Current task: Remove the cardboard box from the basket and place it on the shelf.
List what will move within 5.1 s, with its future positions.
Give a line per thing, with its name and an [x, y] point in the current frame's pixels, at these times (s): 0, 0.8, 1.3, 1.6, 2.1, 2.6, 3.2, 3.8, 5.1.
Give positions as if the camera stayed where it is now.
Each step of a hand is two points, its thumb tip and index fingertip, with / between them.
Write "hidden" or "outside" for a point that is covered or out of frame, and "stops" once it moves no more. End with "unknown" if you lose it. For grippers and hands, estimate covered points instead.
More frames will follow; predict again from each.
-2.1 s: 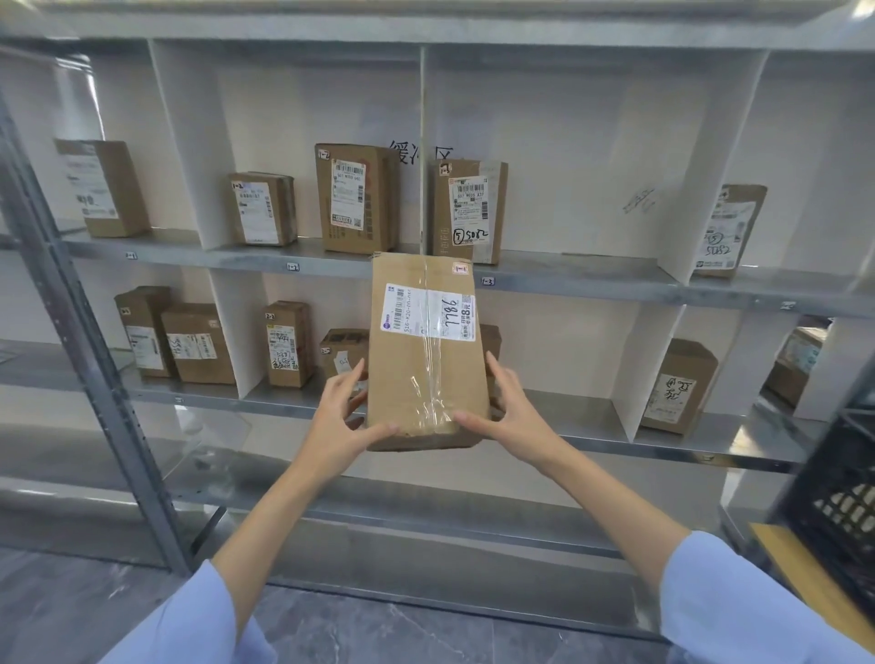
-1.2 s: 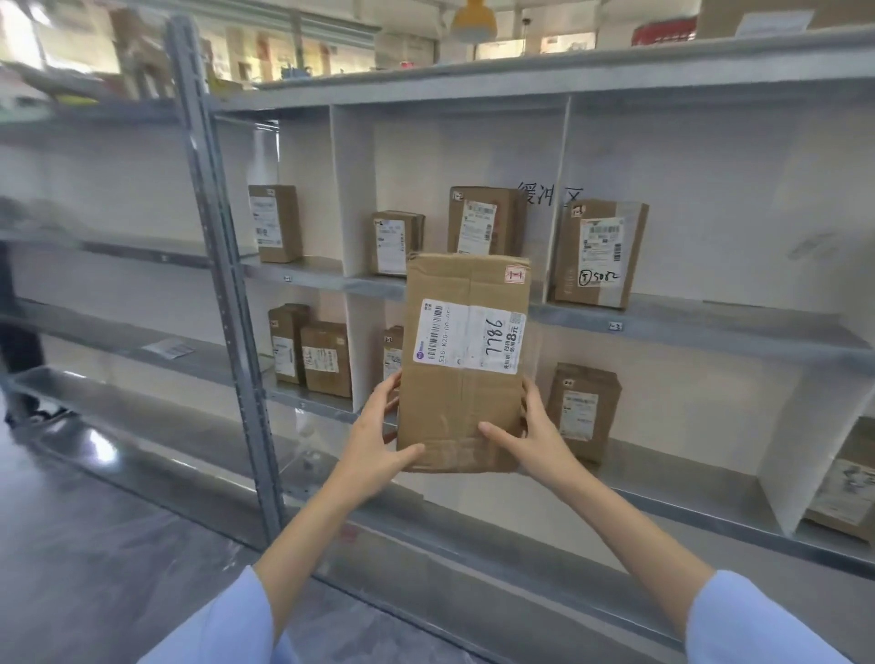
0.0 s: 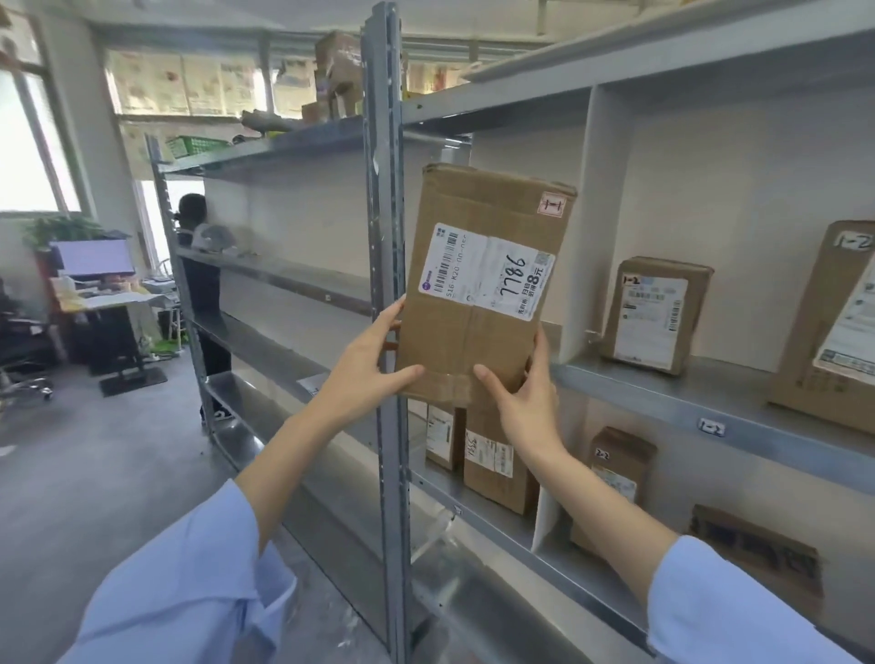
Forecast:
large cardboard box marked 7786: [483, 288] [514, 256] stops
left hand: [426, 361]/[408, 290] [408, 315]/[415, 280] [414, 327]/[418, 295] [442, 351]/[451, 320] [669, 465]/[692, 414] unknown
right hand: [475, 362]/[530, 315] [514, 303]/[562, 278] [513, 310]/[560, 285] [505, 331]/[532, 303] [783, 516]/[849, 474] unknown

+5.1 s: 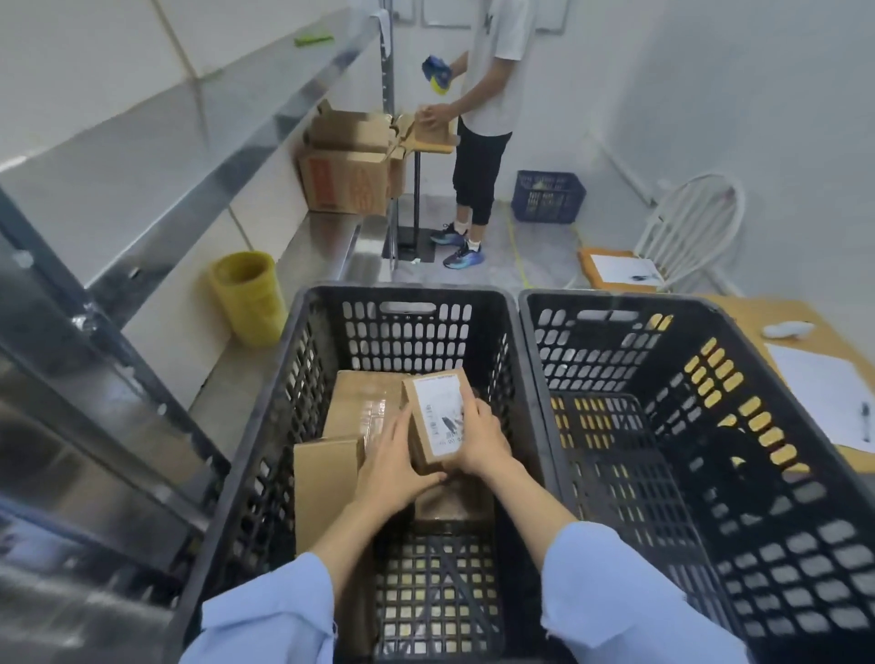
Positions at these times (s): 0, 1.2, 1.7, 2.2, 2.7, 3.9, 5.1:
small cardboard box with scribbled label: [440, 418] [425, 362] [431, 359] [415, 476] outside hidden hidden
left hand: [451, 475]/[409, 400] [419, 420]/[382, 351] [399, 415]/[356, 340] [374, 532]/[255, 440] outside unknown
right hand: [434, 452]/[461, 378] [440, 417]/[457, 344] [462, 399]/[449, 308] [465, 465]/[429, 385] [319, 598]/[284, 561] unknown

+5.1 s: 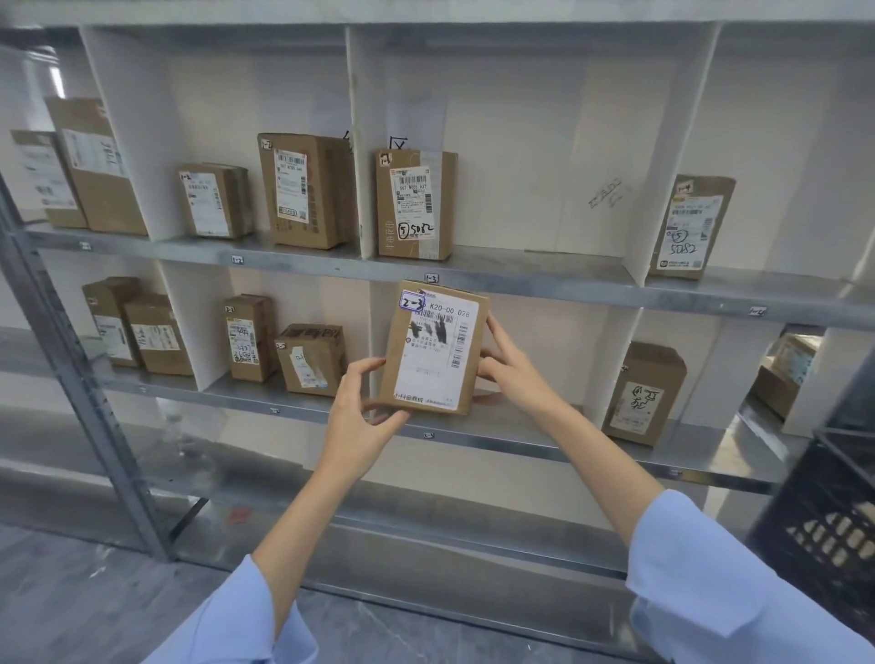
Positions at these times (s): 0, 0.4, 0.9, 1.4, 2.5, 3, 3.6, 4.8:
small cardboard box with scribbled label: [433, 348] [470, 375] [501, 378] [515, 384] stops
left hand: [406, 413]/[387, 364] [454, 422]/[431, 370] [484, 405]/[470, 370] [487, 384]/[474, 368] [552, 405]/[546, 375] [734, 439]/[734, 396] outside outside
right hand: [480, 365]/[481, 308] [479, 397]/[508, 341] [505, 396]/[534, 354] [516, 398]/[541, 364] [589, 419]/[613, 396] [826, 473]/outside outside outside

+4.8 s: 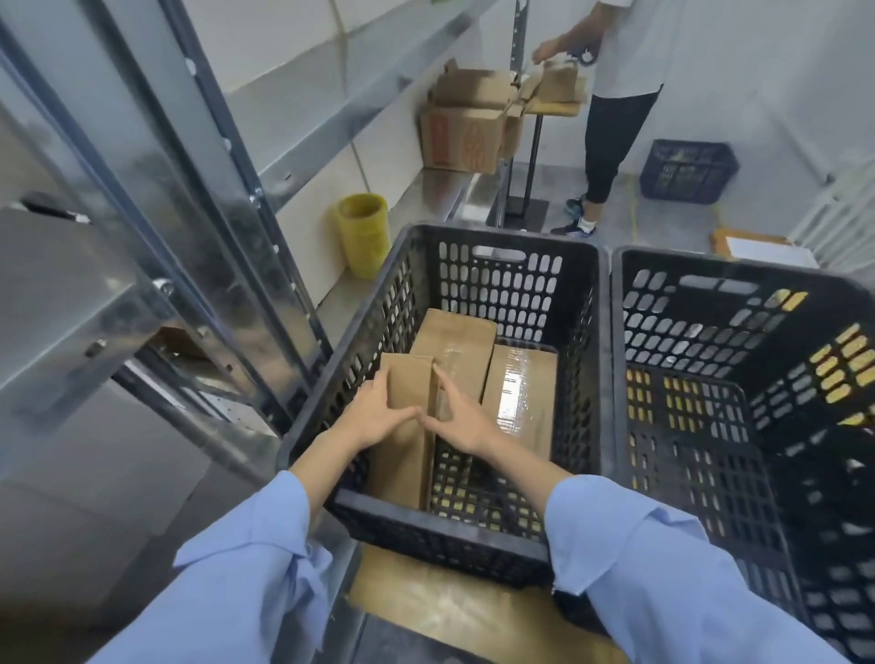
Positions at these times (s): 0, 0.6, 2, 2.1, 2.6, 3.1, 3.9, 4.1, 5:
long narrow cardboard box: [403, 427] [431, 399] [492, 378] [507, 418] outside hidden hidden hidden hidden
left hand: [423, 408]/[384, 362] [432, 396]/[417, 343] [460, 378]/[387, 294] [469, 412]/[385, 324] outside unknown
right hand: [409, 413]/[434, 361] [445, 388]/[469, 337] [482, 370]/[491, 263] [490, 424]/[481, 276] outside/[262, 580] unknown

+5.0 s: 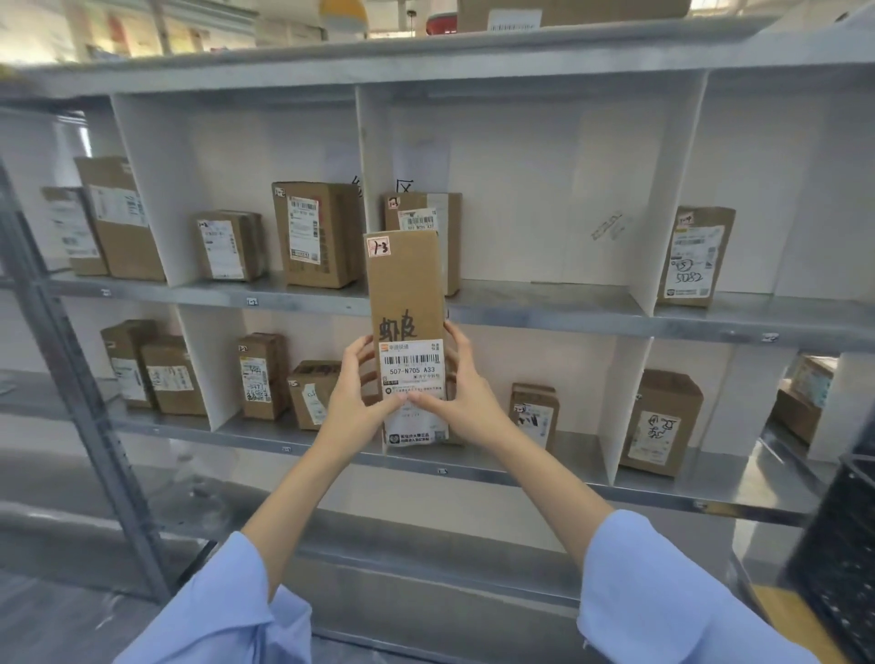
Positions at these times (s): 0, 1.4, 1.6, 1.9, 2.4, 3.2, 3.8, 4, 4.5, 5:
long narrow cardboard box: [409, 337] [551, 225] [547, 226] [547, 226] [547, 226] hidden hidden hidden hidden hidden
left hand: [408, 391]/[376, 335] [487, 273]/[475, 253] [488, 278]/[479, 256] [521, 298]/[517, 269] [663, 358]/[661, 316] outside outside outside outside outside
right hand: [404, 394]/[445, 315] [544, 275]/[575, 228] [549, 276]/[582, 234] [575, 307]/[599, 271] [716, 378]/[757, 334] outside outside outside outside outside

